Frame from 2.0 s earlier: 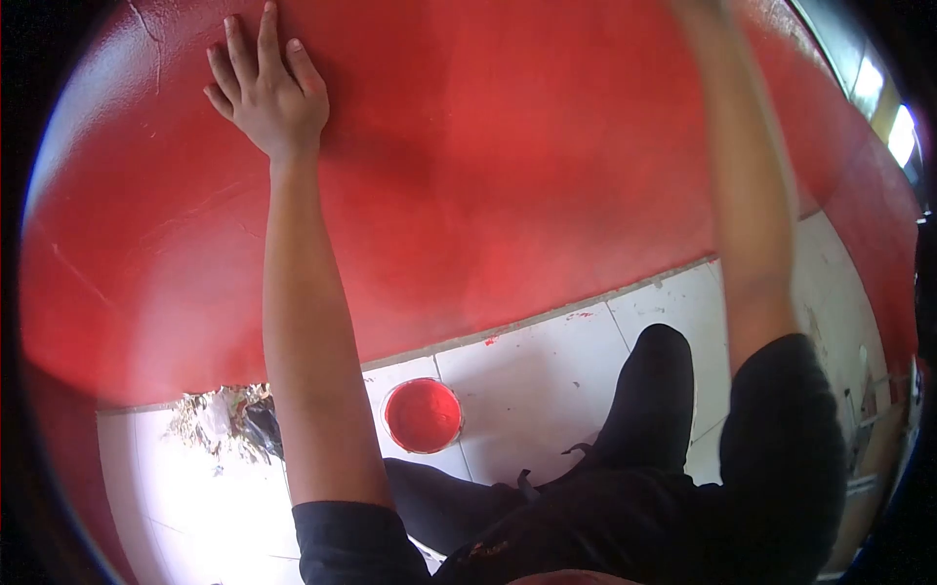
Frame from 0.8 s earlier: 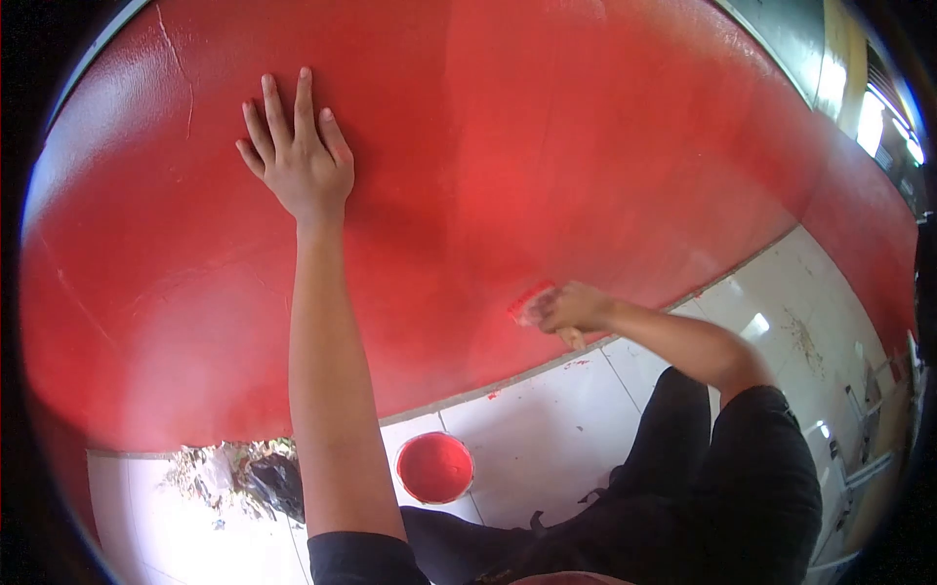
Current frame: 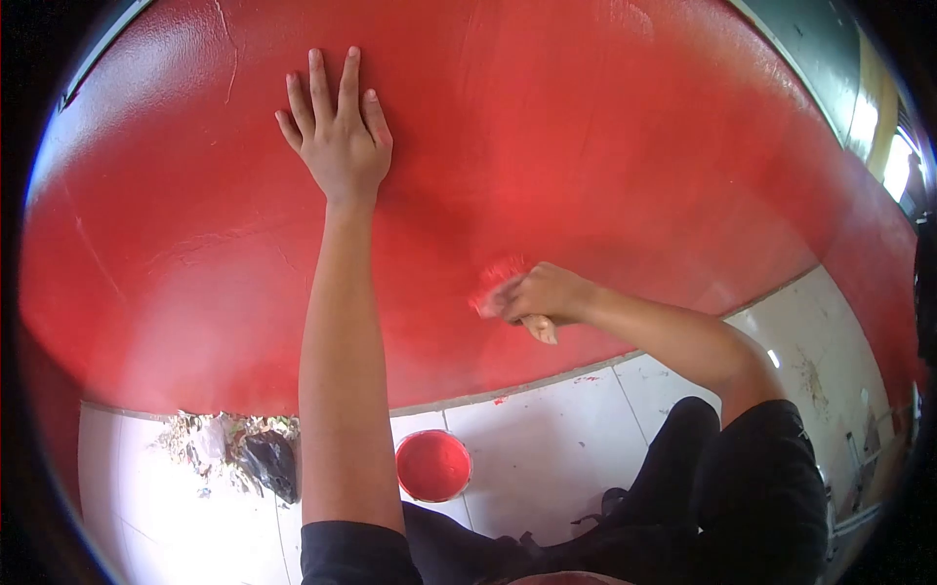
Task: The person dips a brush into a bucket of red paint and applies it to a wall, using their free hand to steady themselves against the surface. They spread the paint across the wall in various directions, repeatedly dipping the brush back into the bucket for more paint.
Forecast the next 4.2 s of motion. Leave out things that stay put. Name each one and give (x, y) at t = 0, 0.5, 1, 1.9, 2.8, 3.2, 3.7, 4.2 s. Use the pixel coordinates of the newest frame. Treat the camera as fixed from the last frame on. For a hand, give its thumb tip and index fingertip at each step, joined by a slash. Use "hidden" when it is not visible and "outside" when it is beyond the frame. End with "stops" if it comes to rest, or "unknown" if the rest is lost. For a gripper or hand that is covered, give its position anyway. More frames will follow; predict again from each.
wooden-handled paintbrush: (515, 298) (578, 175) (503, 325) (504, 368) (504, 377) (514, 339) (508, 310) (511, 198)
left hand: (370, 87)/(359, 49) (369, 90)/(351, 49) (368, 185)/(344, 149) (434, 340)/(375, 314) (429, 351)/(378, 319) (430, 357)/(376, 317) (429, 358)/(384, 316) (416, 366)/(392, 320)
right hand: (516, 298)/(504, 299) (566, 181)/(562, 177) (500, 333)/(489, 328) (506, 383)/(508, 379) (506, 392)/(501, 382) (507, 344)/(504, 340) (511, 322)/(509, 323) (504, 197)/(479, 179)

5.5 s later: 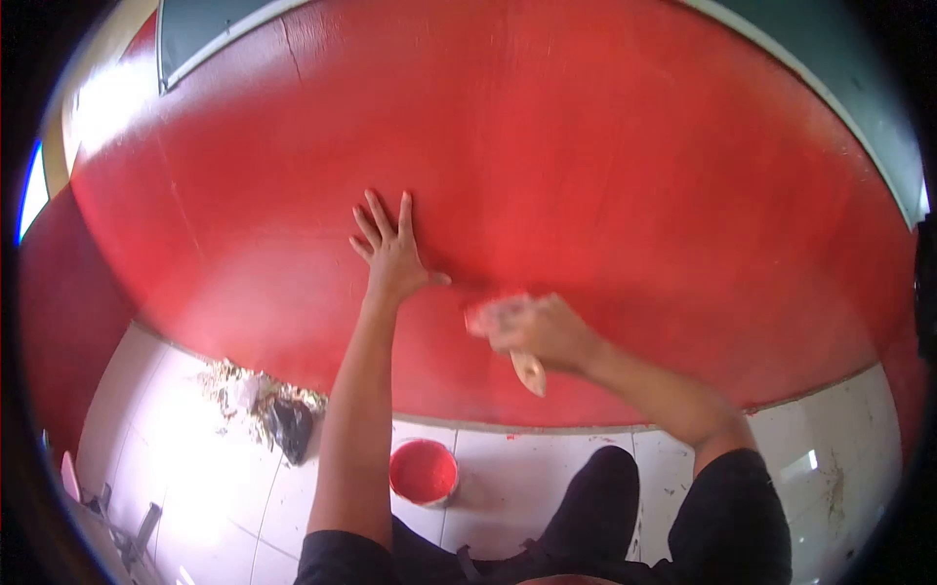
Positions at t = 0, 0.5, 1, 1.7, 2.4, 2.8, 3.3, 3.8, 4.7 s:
wooden-handled paintbrush: (512, 331) (540, 409) (463, 435) (416, 462) (417, 445) (413, 455) (410, 456) (429, 457) (500, 58)
left hand: (445, 282)/(403, 192) (444, 277)/(398, 191) (443, 297)/(405, 227) (429, 268)/(414, 233) (403, 345)/(406, 294) (402, 348)/(409, 297) (396, 345)/(409, 300) (395, 344)/(406, 301) (370, 165)/(346, 130)
right hand: (509, 342)/(510, 337) (532, 414)/(546, 422) (466, 442)/(462, 443) (427, 469)/(428, 467) (423, 450)/(424, 449) (425, 460)/(423, 461) (416, 459)/(424, 459) (424, 463)/(433, 458) (498, 71)/(509, 77)

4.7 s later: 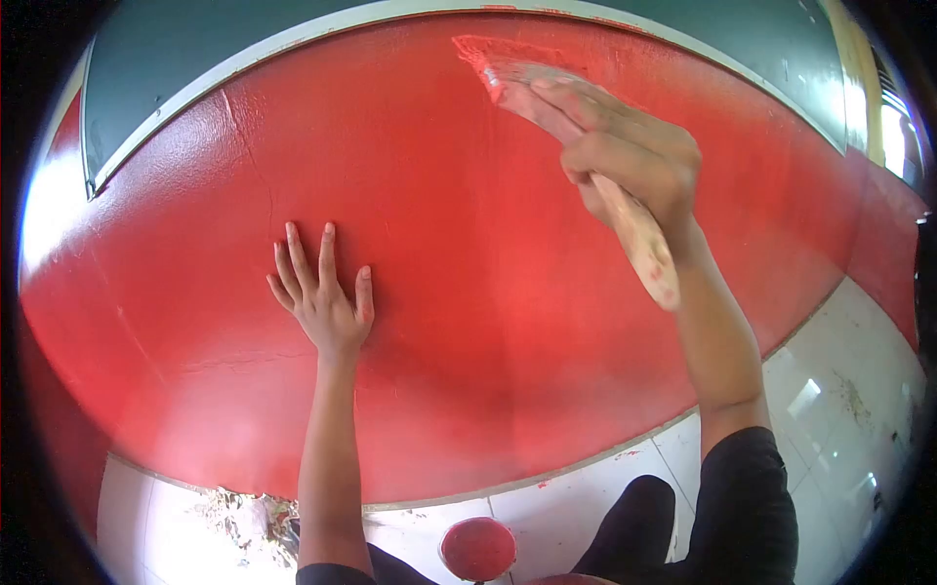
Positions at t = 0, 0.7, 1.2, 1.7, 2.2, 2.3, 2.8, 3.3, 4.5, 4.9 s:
wooden-handled paintbrush: (571, 132) hidden hidden hidden (510, 71) (502, 68) (495, 185) (555, 77) (489, 235) (466, 184)

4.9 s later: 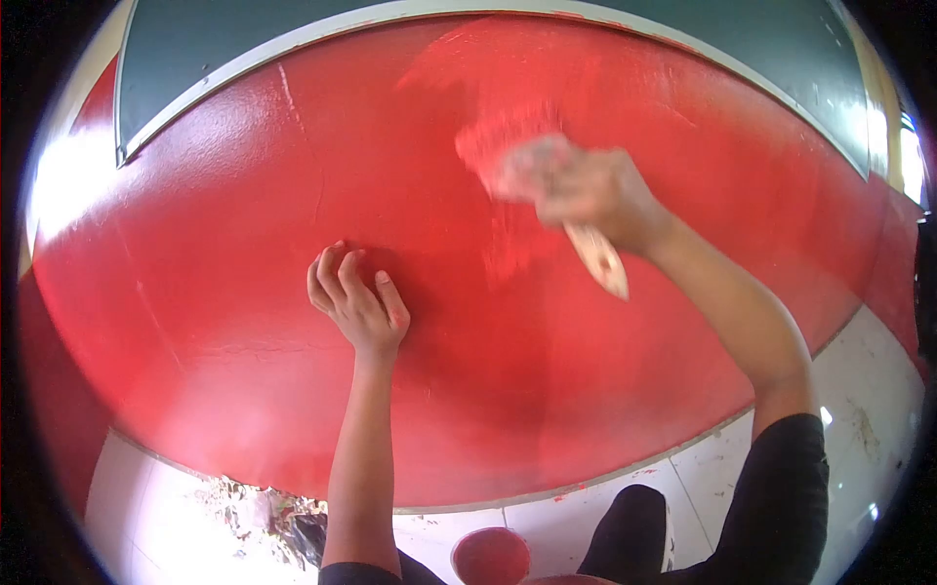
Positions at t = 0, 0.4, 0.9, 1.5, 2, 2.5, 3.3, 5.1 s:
wooden-handled paintbrush: (539, 181) (514, 117) (486, 81) (475, 155) (554, 182) (570, 74) (522, 384) hidden
right hand: (548, 193)/(526, 186) (516, 132)/(498, 129) (482, 104)/(482, 98) (483, 171)/(477, 169) (565, 178)/(555, 178) (571, 101)/(582, 102) (525, 372)/(521, 370) unknown

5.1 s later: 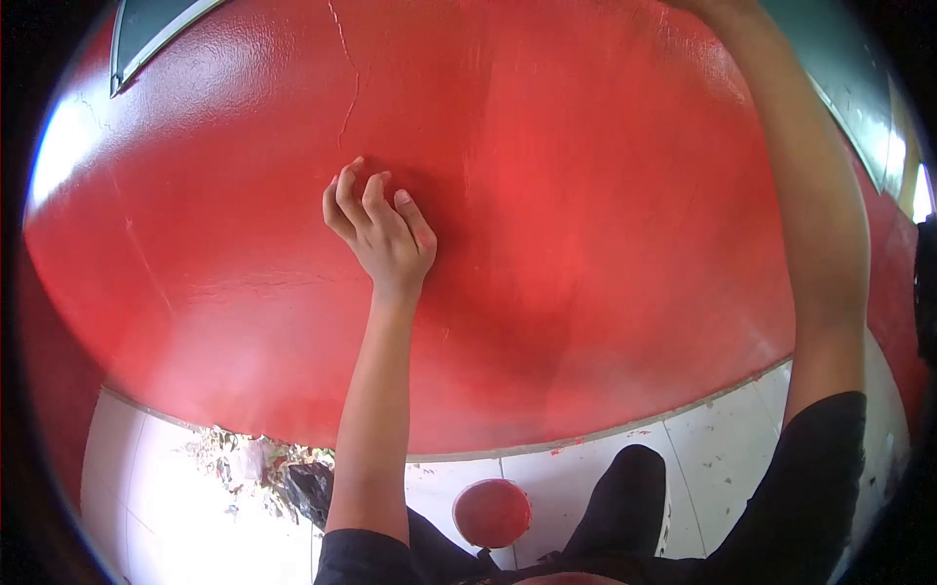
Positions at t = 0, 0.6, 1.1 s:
wooden-handled paintbrush: hidden (531, 27) (535, 390)

